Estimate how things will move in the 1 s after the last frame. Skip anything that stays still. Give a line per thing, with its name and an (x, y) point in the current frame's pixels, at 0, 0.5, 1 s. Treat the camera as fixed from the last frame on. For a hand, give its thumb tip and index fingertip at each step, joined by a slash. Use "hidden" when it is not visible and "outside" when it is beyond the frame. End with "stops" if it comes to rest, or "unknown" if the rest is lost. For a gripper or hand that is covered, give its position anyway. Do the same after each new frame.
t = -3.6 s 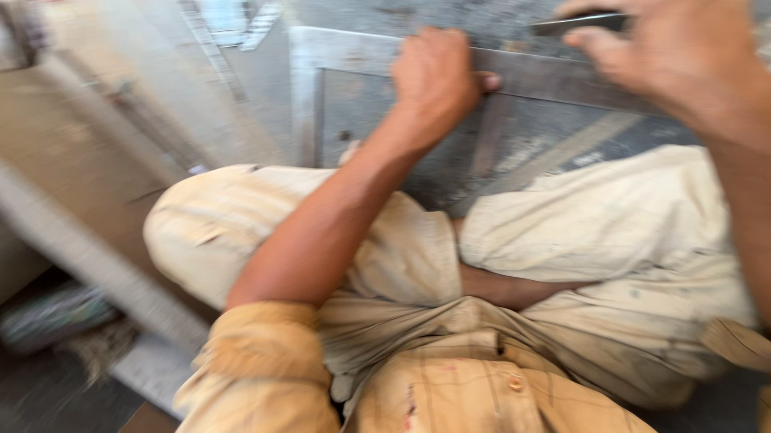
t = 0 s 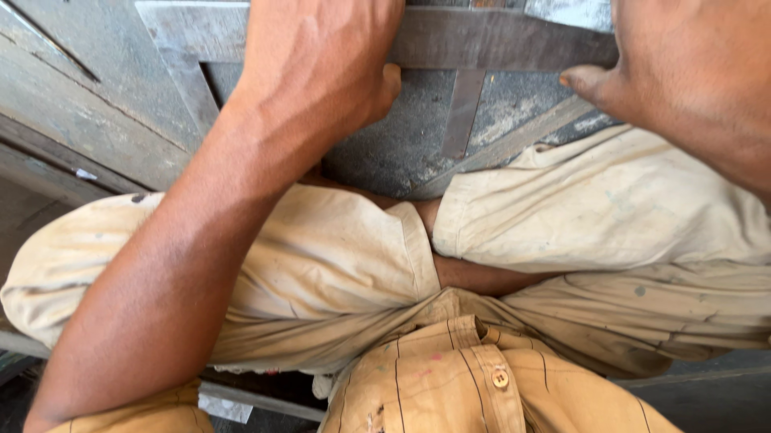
flat steel chisel: (584, 12) (575, 37) (570, 37)
right hand: (560, 82)/(615, 32) (579, 80)/(626, 41) (571, 82)/(619, 45)

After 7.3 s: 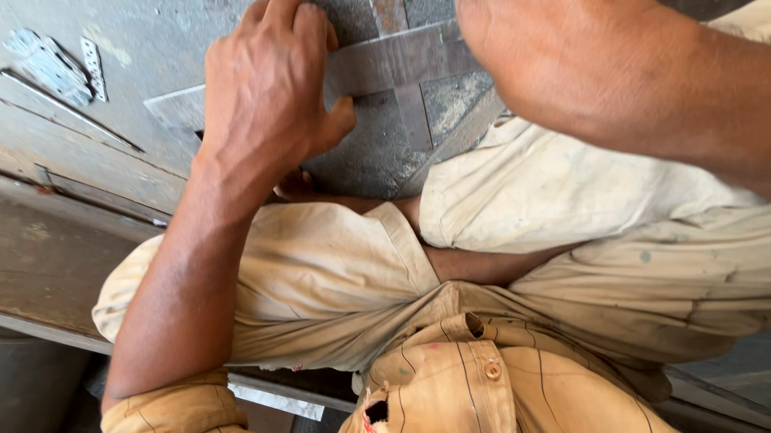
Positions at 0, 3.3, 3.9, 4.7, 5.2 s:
steel L-shaped try square: (385, 63) (409, 42) (394, 42) (373, 41) (342, 54)
left hand: (341, 99)/(316, 47) (375, 41)/(369, 51) unknown

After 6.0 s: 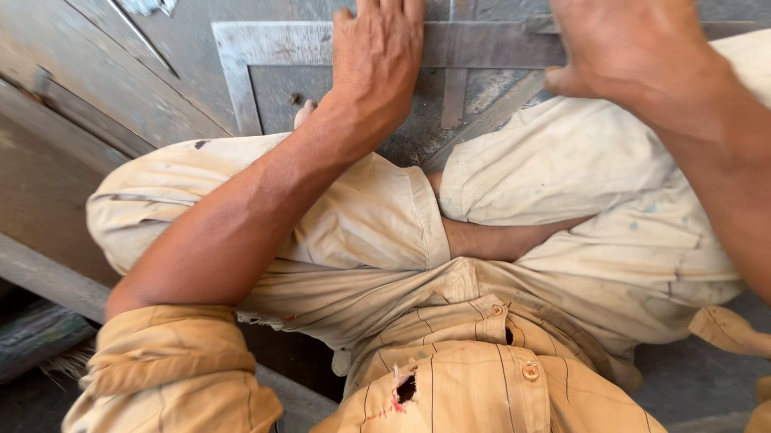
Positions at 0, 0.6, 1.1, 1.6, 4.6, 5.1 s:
steel L-shaped try square: (446, 45) (444, 62) (452, 56) (439, 54) (446, 44) (447, 36)
flat steel chisel: (545, 25) (531, 39) (530, 39) (542, 36) (464, 92) (498, 55)
left hand: (388, 57)/(402, 14) (366, 77)/(397, 24) (366, 73)/(396, 9) (364, 66)/(391, 17) (395, 68)/(412, 29) (382, 58)/(395, 31)
right hand: (568, 63)/(573, 48) (561, 78)/(574, 52) (556, 88)/(576, 56) (552, 79)/(578, 44) (464, 110)/(473, 77) (527, 59)/(559, 26)

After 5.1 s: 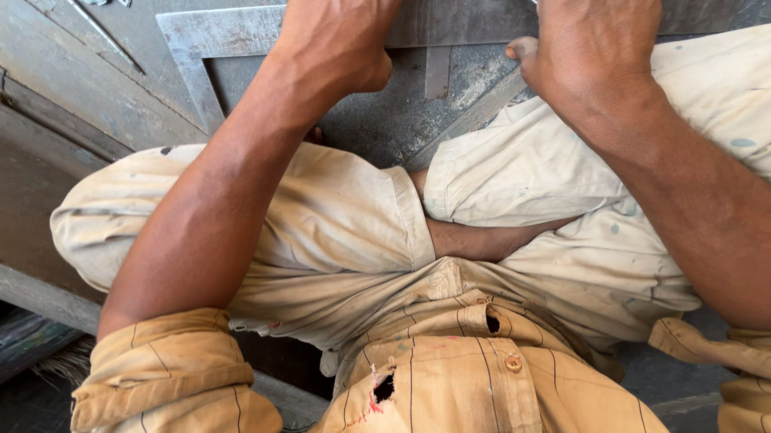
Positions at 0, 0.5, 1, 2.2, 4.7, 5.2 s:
steel L-shaped try square: (428, 23) (422, 14) (427, 10) (411, 7) (441, 7) (443, 6)
flat steel chisel: (482, 44) outside outside outside outside outside
left hand: (360, 47)/(372, 18) (358, 36)/outside (374, 47)/outside (361, 40)/outside (437, 7)/outside (436, 11)/outside
right hand: (513, 48)/(546, 12) (519, 36)/outside (517, 35)/outside (499, 35)/outside outside outside

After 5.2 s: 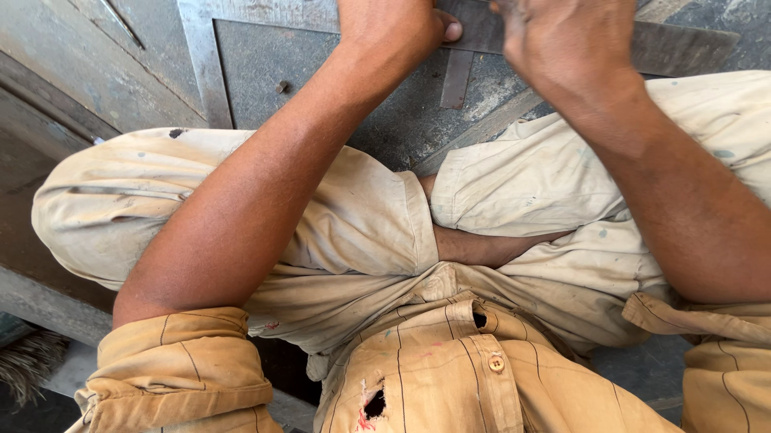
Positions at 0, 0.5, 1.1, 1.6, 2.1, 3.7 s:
steel L-shaped try square: (464, 24) (458, 36) (451, 51) (449, 47) stops
flat steel chisel: (552, 11) (557, 16) (511, 70) (510, 72) (510, 69) (514, 57)
right hand: (522, 3)/(514, 7) (543, 45)/(586, 33) (520, 83)/(536, 56) (532, 78)/(539, 62) (521, 78)/(539, 53) (518, 71)/(540, 38)

